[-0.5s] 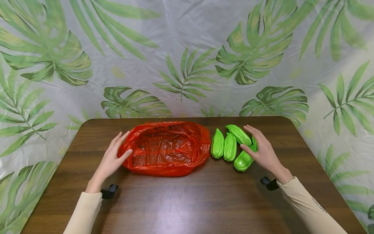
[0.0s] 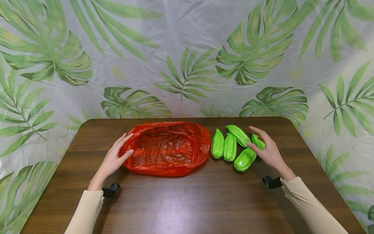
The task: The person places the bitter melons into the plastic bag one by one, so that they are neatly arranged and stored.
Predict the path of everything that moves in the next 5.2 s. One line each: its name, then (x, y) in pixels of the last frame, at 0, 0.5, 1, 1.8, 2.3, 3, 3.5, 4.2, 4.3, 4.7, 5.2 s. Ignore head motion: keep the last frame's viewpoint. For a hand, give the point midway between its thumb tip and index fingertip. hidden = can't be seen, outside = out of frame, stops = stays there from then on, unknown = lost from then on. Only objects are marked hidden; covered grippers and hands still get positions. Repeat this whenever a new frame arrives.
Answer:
green bitter melon: (259, 143) (259, 143) (259, 143) (260, 144) (261, 144) (262, 140) (252, 138) (239, 136) (236, 136) (228, 135) (216, 136)
right hand: (251, 135) (255, 135) (260, 135) (260, 139) (262, 139) (263, 135) (255, 133) (242, 132) (240, 132) (232, 131) (220, 131)

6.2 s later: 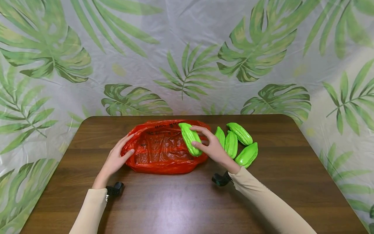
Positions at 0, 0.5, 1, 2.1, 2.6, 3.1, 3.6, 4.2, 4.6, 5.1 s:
green bitter melon: (191, 139) (179, 143) (167, 146) (152, 147) (147, 146) (144, 149) stops
right hand: (194, 134) (182, 138) (169, 141) (154, 141) (149, 140) (150, 144) (150, 145) (157, 140) (168, 137) (187, 132)

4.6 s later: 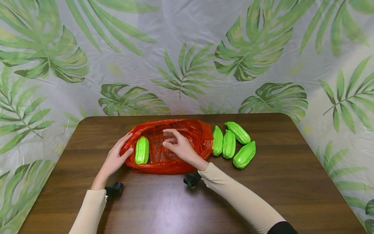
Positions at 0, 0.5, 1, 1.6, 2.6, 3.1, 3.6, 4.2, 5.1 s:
right hand: (166, 137) (185, 132) (200, 130) (215, 129) (242, 135) (253, 139) (257, 144) (251, 145) (248, 146)

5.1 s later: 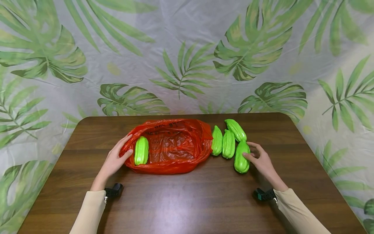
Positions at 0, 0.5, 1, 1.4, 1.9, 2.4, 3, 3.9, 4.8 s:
green bitter melon: (242, 157) (242, 154) (239, 149) (234, 146) (227, 143) (220, 141) (210, 141) (190, 142) (175, 144)
right hand: (247, 146) (247, 143) (243, 139) (238, 136) (230, 133) (223, 131) (212, 130) (192, 132) (175, 134)

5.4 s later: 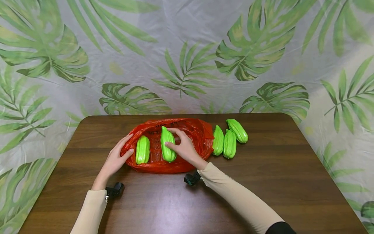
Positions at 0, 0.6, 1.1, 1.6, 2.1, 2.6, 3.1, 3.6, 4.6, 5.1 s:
green bitter melon: (168, 145) (162, 146) (156, 149) stops
right hand: (169, 135) (163, 137) (160, 143) (159, 145) (165, 141) (174, 139) (186, 134) (199, 130) (215, 128) (225, 128)

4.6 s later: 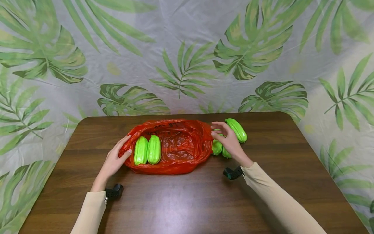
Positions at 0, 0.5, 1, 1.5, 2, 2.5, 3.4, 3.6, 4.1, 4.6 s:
right hand: (214, 128) (224, 127) (234, 126) (239, 125) (240, 125) (239, 127) (241, 128) (243, 128) (245, 126) (241, 125)

